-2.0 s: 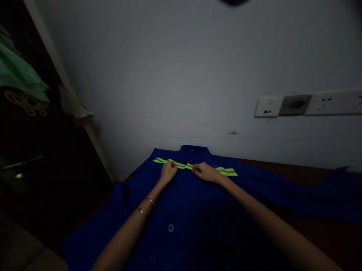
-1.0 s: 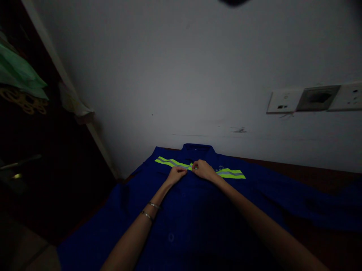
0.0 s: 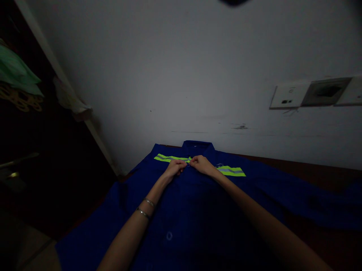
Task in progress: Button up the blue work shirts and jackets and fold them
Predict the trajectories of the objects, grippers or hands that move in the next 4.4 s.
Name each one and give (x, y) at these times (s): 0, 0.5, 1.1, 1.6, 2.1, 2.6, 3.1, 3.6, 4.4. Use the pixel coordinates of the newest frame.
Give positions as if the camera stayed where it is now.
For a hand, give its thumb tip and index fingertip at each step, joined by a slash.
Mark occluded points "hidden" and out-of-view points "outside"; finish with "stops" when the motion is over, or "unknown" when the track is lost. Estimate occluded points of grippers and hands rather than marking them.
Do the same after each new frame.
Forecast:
right hand: (190, 163)/(190, 165) (189, 166)/(189, 165) (191, 163)/(191, 164) (191, 162)/(191, 163) (190, 165)/(189, 165) (187, 169)/(187, 166) (189, 171)/(189, 168) (192, 169)/(189, 166) (194, 168)/(189, 163)

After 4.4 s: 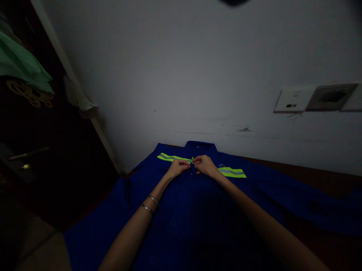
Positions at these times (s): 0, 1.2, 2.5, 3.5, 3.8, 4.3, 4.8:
blue work shirt with reflective stripes: (193, 202) (192, 202) (191, 213) stops
left hand: (191, 166)/(191, 167) (189, 166)/(187, 167) (185, 188)/(182, 194) (184, 193)/(182, 195) (182, 193)/(180, 196) stops
right hand: (196, 167)/(191, 162) (196, 164)/(196, 165) (187, 191)/(188, 192) (185, 190)/(186, 190) (185, 189)/(186, 189) stops

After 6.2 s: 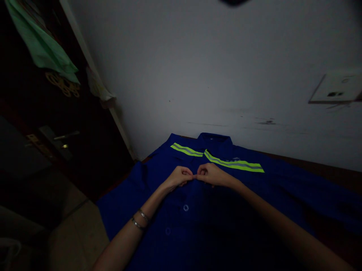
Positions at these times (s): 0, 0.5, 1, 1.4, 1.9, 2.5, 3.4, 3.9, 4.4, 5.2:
blue work shirt with reflective stripes: (203, 199) (202, 199) (203, 198) (202, 199) (203, 199) (204, 203) (204, 206) stops
left hand: (195, 177)/(193, 178) (193, 176)/(192, 176) (195, 180)/(196, 179) (196, 179)/(196, 179) (194, 179)/(195, 179) (188, 180)/(186, 186) (190, 200)/(188, 196) (188, 199)/(187, 197) (190, 199)/(186, 200) (188, 201)/(183, 201)
right hand: (195, 177)/(198, 178) (199, 180)/(199, 176) (200, 179)/(200, 176) (200, 177)/(202, 178) (205, 173)/(206, 178) (207, 165)/(208, 168) (200, 197)/(195, 198) (194, 199)/(192, 198) (192, 196)/(191, 196) (191, 197)/(191, 198)

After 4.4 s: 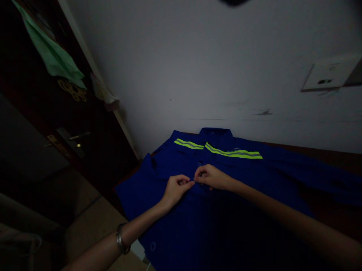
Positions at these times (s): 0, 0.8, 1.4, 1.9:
left hand: (194, 182)/(191, 184) (192, 183)/(189, 185) (193, 181)/(189, 185) (193, 196)/(195, 185)

